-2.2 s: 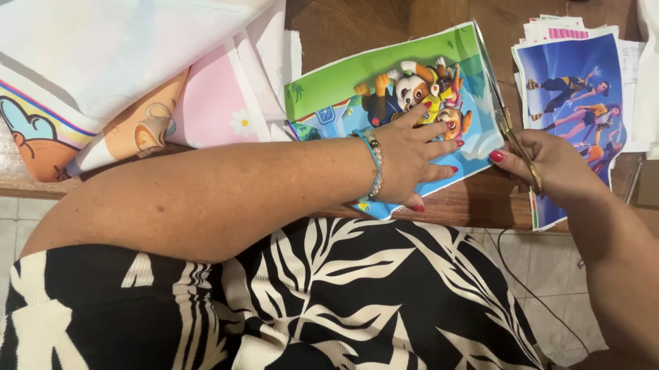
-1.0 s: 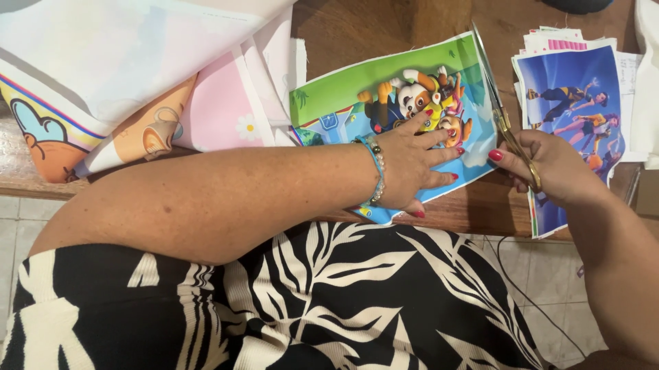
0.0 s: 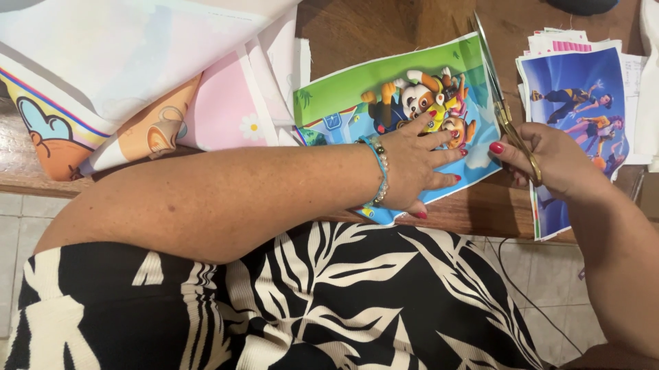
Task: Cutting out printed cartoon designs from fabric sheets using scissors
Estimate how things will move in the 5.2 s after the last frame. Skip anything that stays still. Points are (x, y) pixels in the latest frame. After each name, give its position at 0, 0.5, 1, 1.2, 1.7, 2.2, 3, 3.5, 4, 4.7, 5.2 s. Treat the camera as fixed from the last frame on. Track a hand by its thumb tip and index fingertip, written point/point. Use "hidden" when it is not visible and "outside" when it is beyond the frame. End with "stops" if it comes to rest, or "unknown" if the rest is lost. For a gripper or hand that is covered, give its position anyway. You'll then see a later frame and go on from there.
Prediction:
gold-handled scissors: (504, 113) (503, 109) (502, 106) (502, 104) (501, 101) (500, 97) (501, 94) hidden hidden (563, 163) (578, 171)
Paw Patrol fabric print: (395, 119) (395, 120) (396, 120) (396, 120) (396, 119) (396, 119) (398, 121) (410, 125) (414, 122) (443, 135) (446, 136)
thin white fabric strip: hidden hidden hidden hidden hidden hidden hidden hidden (499, 90) (499, 90) (475, 7)
left hand: (427, 216)/(457, 183) (426, 217)/(457, 182) (427, 217)/(458, 183) (425, 217)/(457, 182) (426, 217)/(457, 182) (426, 217)/(457, 182) (427, 219)/(459, 182) (428, 214)/(459, 180) (427, 207)/(460, 172) (515, 181)/(522, 119) (493, 57)/outside
right hand: (489, 148)/(505, 160) (489, 144)/(503, 154) (490, 139)/(502, 148) (489, 138)/(502, 149) (486, 134)/(500, 145) (489, 130)/(500, 140) (488, 127)/(500, 136) unknown

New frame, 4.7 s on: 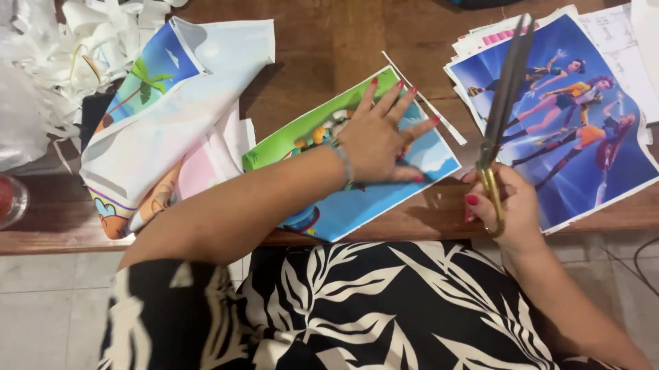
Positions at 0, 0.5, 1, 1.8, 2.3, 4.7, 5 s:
gold-handled scissors: (488, 152) (494, 156) (489, 155) (482, 140) hidden (395, 97) (395, 97)
Paw Patrol fabric print: (350, 159) (353, 159) (353, 159) (352, 184) (521, 240) (470, 95) (470, 95)
thin white fabric strip: (428, 103) (364, 55) hidden hidden hidden hidden hidden
left hand: (433, 181)/(438, 123) (384, 85)/(353, 41) (267, 76)/(248, 52) (373, 155)/(375, 150) (520, 174)/(531, 166) (315, 258)/(325, 253) (226, 209)/(230, 199)
right hand: (465, 193)/(466, 183) (478, 203)/(473, 195) (473, 200)/(470, 189) (469, 179)/(480, 141) (453, 205)/(454, 153) unknown

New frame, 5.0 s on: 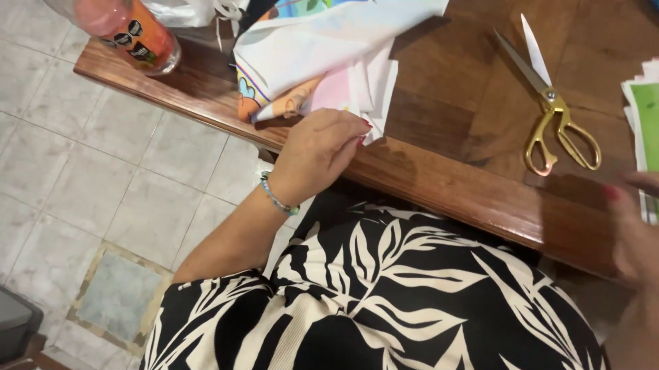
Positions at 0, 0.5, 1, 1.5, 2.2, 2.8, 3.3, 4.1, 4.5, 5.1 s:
gold-handled scissors: (551, 99) (547, 107) (572, 103) (617, 92) (645, 104) (624, 230) (630, 157) outside outside outside
fabric sheet with shark and capybara prints: (324, 57) (324, 57) (332, 50) (338, 28) (433, 117) (436, 113) (431, 77) (432, 82) (428, 83) (426, 81)
left hand: (358, 136)/(367, 129) (370, 152)/(375, 148) (278, 16)/outside (526, 65)/(562, 34) (367, 169)/(376, 134) (370, 126)/(398, 122) (347, 116)/(360, 102) (460, 198)/(490, 173) (463, 179)/(482, 172) (472, 188)/(485, 172)
right hand: (613, 185)/(619, 177) (545, 122)/(549, 104) (550, 91)/(564, 109) (623, 65)/(581, 88) (598, 93)/(616, 91) (581, 214)/(614, 193) (584, 146)/(589, 151) outside (614, 289)/(581, 284) (613, 267)/(588, 268)

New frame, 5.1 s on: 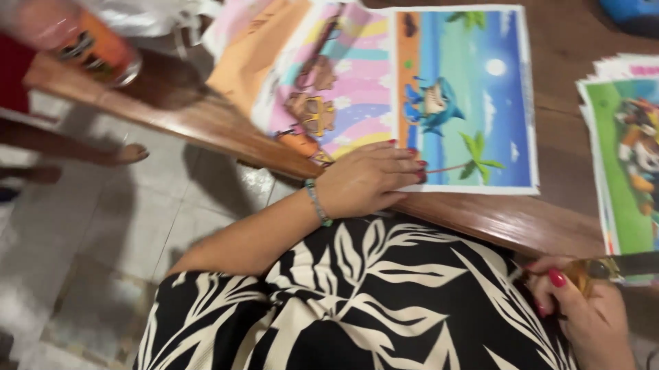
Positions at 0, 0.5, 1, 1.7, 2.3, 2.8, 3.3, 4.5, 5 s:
gold-handled scissors: (599, 269) (591, 214) (599, 241) (543, 305) (555, 282) (561, 276) (560, 267) (561, 266) (552, 260)
left hand: (410, 195)/(423, 178) (410, 199)/(421, 179) (408, 189)/(416, 174) (414, 176)/(417, 174) (419, 174)/(422, 173) (422, 180)/(424, 180) (421, 184)/(426, 175) unknown
right hand: (554, 271)/(533, 272) (577, 206)/(565, 218) (570, 297)/(550, 241) outside/(542, 326) (580, 335)/(542, 306) (566, 320)/(548, 302) (564, 301)/(546, 296) (557, 299)/(544, 295) (546, 296)/(536, 286)

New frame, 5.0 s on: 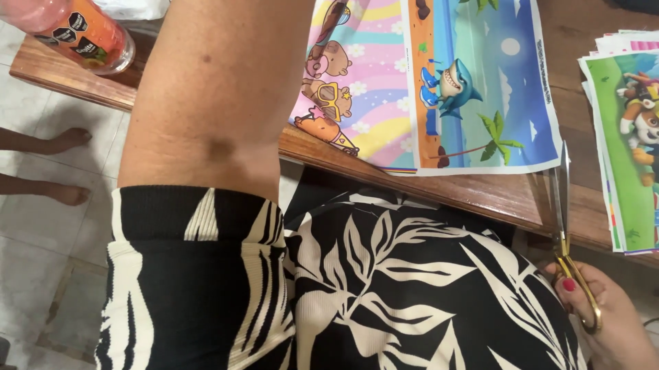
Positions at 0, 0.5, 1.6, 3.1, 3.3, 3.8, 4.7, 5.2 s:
gold-handled scissors: (562, 245) (564, 249) (567, 266) (566, 260) (567, 252) (567, 246) (569, 241) (568, 232)
fabric sheet with shark and capybara prints: hidden (379, 98) (365, 89) (358, 98) stops
right hand: (559, 279)/(547, 269) (568, 285)/(557, 291) (562, 302)/(553, 290) (552, 295)/(552, 292) (551, 287)/(552, 287) (551, 281)/(553, 283) (555, 271)/(560, 271) (551, 258)/(561, 255)

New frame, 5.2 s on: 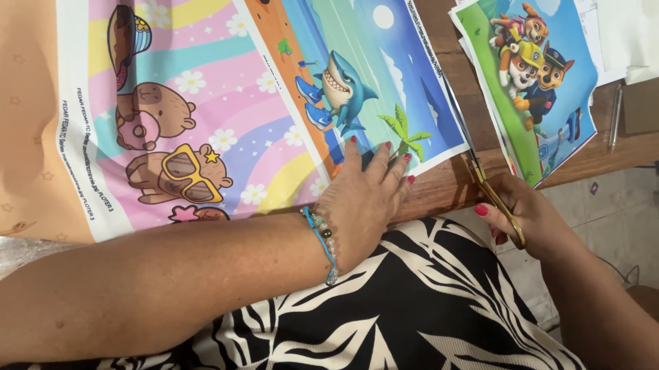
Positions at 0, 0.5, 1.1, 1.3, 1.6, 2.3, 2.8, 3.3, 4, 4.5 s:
gold-handled scissors: (480, 175) (479, 167) (478, 163) (476, 159) (478, 156) (478, 153) (476, 146) (477, 148) (474, 143) (476, 142)
right hand: (477, 208)/(479, 195) (476, 203)/(479, 192) (475, 198)/(477, 187) (474, 193)/(477, 185) (474, 190)/(479, 186) (470, 186)/(471, 168) (468, 183)/(473, 174) (467, 181)/(473, 171) (463, 177)/(472, 163) (462, 173)/(470, 161)

